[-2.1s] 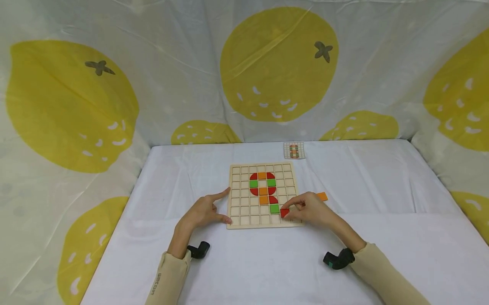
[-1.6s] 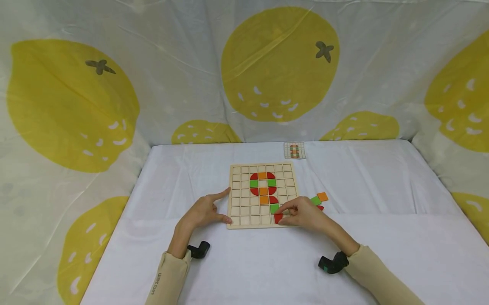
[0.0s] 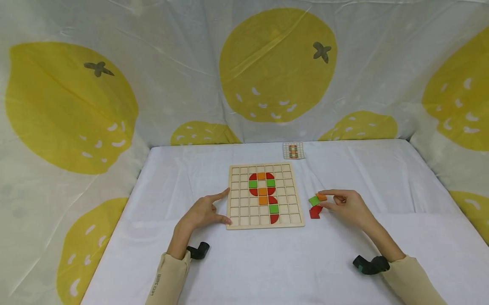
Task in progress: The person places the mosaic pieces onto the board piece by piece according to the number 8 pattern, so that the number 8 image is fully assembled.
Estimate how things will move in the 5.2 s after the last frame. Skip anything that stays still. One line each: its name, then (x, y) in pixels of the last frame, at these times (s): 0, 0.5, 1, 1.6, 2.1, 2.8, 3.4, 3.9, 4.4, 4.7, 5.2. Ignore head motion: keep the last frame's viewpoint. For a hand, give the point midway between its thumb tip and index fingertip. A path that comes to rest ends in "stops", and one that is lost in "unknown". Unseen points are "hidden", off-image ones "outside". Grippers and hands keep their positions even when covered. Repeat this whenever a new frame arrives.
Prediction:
orange square tile: (322, 197) (321, 197) (321, 197) (305, 200) (276, 213) (266, 218) stops
right hand: (315, 201) (319, 198) (320, 198) (304, 202) (274, 216) (263, 221) (262, 222) (262, 222) (271, 216) (305, 209) (317, 209)

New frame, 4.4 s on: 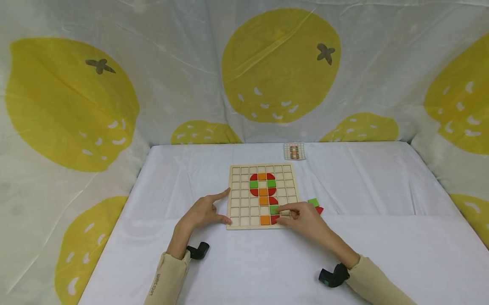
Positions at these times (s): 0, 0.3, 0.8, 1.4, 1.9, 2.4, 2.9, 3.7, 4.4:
red quarter-circle tile: (320, 209) (320, 209) (320, 209) (314, 206) (314, 204) (314, 205) (297, 203) (258, 201) (255, 201)
right hand: (272, 217) (306, 210) (318, 211) (313, 210) (309, 208) (311, 208) (294, 205) (254, 202) (251, 202)

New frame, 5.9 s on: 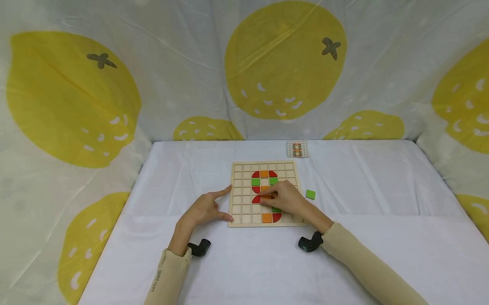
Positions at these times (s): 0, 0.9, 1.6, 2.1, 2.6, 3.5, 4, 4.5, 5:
green square tile: (310, 195) (310, 195) (309, 195) (285, 200) (264, 206) (261, 207) stops
right hand: (254, 200) (315, 198) (308, 198) (284, 202) (261, 208) (259, 208) (257, 208) (255, 207) (261, 205)

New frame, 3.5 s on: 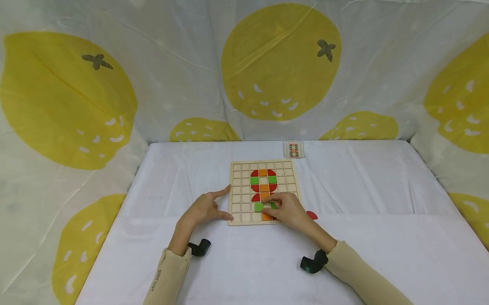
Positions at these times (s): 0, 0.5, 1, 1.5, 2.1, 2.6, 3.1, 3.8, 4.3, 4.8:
red quarter-circle tile: (312, 215) (312, 215) (312, 215) (312, 215) (312, 215) (312, 215) (312, 210) (310, 204) stops
right hand: (257, 209) (254, 208) (253, 207) (258, 206) (306, 208) (306, 217) (308, 214) (310, 206) stops

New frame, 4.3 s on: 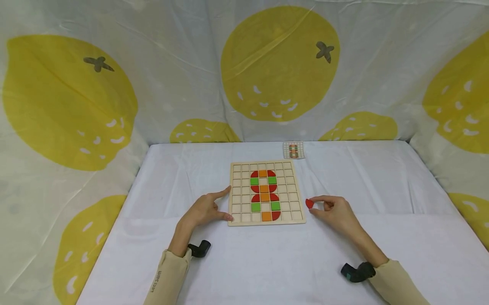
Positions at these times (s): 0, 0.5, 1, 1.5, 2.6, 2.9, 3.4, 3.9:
red quarter-circle tile: (309, 203) (308, 202) (308, 200) (273, 207) (256, 216) stops
right hand: (306, 207) (307, 204) (306, 203) (269, 210) (252, 219) (253, 219) (256, 219) (262, 214)

